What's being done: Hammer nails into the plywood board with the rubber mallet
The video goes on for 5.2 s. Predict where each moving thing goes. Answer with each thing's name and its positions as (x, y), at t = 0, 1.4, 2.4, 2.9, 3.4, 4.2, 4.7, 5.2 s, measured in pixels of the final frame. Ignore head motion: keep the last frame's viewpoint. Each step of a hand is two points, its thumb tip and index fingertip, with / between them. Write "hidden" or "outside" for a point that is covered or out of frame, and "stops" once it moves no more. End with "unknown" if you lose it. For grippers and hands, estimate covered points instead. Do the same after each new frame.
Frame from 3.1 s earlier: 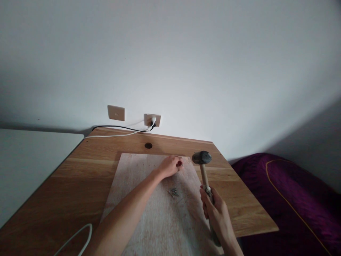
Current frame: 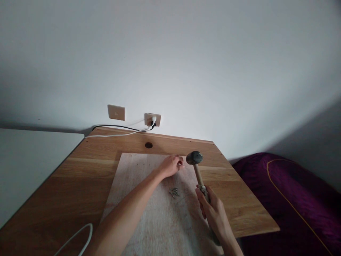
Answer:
right hand: (196, 189)/(197, 196) (195, 189)/(194, 194) (193, 190)/(192, 193) (195, 189)/(194, 193) (194, 189)/(193, 192) (193, 188)/(193, 193) (193, 188)/(192, 192) (197, 188)/(197, 195)

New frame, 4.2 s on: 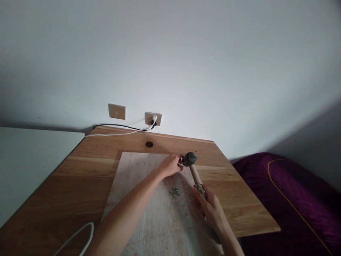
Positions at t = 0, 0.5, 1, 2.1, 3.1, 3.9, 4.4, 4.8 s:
rubber mallet with wooden handle: (196, 178) (196, 179) (200, 178) (196, 179) (197, 179) (197, 179) (212, 175) (208, 176)
right hand: (194, 188)/(193, 192) (194, 188)/(193, 191) (197, 188)/(197, 195) (194, 189)/(193, 192) (194, 188)/(193, 193) (195, 187)/(197, 195) (209, 182)/(207, 183) (206, 183)/(204, 185)

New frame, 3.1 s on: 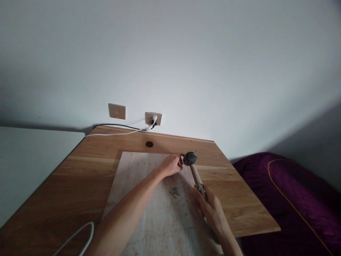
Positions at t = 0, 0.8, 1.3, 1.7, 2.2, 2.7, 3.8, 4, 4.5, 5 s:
rubber mallet with wooden handle: (197, 178) (197, 179) (212, 174) (208, 176) (200, 175) (196, 175) (197, 175) (197, 175) (197, 175) (201, 182)
left hand: (179, 166)/(187, 159) (179, 166)/(186, 158) (185, 167)/(187, 158) (183, 164)/(186, 158) (186, 171)/(187, 153) (188, 170)/(187, 157) (187, 169)/(186, 161) (187, 169)/(186, 160) (186, 169)/(186, 157) (184, 165)/(183, 165)
right hand: (194, 188)/(193, 193) (195, 187)/(197, 195) (209, 182)/(207, 182) (206, 183)/(204, 185) (200, 183)/(200, 186) (196, 183)/(197, 189) (195, 179)/(192, 166) (196, 178)/(192, 164) (196, 176)/(192, 162) (200, 189)/(196, 173)

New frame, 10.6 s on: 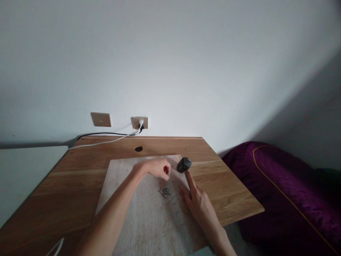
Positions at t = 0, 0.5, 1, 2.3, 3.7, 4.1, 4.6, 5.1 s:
small metal nail: hidden hidden hidden (164, 168) (154, 162) (150, 162) (157, 162) (162, 159)
left hand: (165, 178)/(167, 177) (166, 188)/(168, 186) (166, 185)/(169, 183) (161, 171)/(164, 169) (152, 164)/(154, 164) (148, 165)/(150, 165) (154, 164)/(157, 165) (156, 163)/(162, 161)

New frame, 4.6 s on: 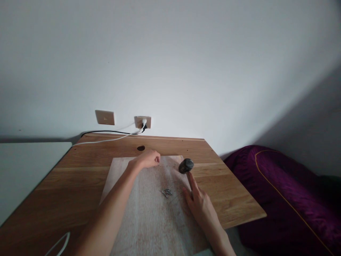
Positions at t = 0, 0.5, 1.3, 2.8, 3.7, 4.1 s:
small metal nail: (159, 162) (164, 159) (166, 165) stops
left hand: (156, 164)/(159, 165) (158, 163)/(165, 161) (162, 167)/(165, 166) (167, 163)/(168, 163) stops

